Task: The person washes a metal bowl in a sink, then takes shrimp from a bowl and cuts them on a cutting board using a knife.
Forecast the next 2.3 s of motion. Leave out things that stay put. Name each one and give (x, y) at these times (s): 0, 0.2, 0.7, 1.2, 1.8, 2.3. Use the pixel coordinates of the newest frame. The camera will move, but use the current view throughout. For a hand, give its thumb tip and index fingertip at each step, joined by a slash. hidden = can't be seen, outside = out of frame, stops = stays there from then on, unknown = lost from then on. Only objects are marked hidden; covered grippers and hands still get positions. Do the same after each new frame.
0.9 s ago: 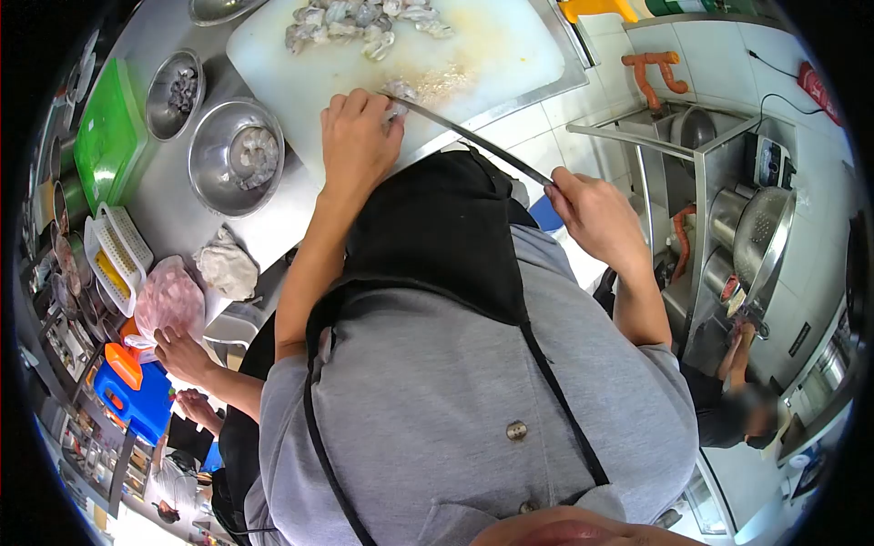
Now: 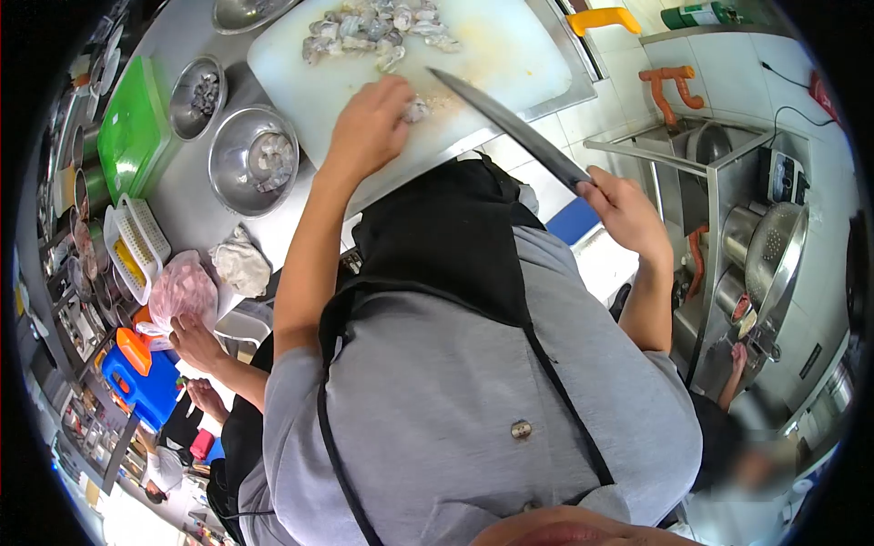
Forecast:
long kitchen knife: (526, 136) (543, 121) (539, 110) (526, 108) (526, 130) (537, 135)
raw gray shrimp: hidden hidden hidden (264, 146) (434, 105) (440, 95)
left hand: (402, 116)/(409, 104) (410, 116)/(423, 102) (270, 143)/(265, 128) (270, 151)/(260, 137) (433, 123)/(435, 103) (436, 115)/(438, 106)
right hand: (580, 184)/(592, 194) (590, 175)/(603, 186) (587, 170)/(599, 185) (576, 163)/(590, 174) (575, 185)/(589, 195) (595, 174)/(605, 170)

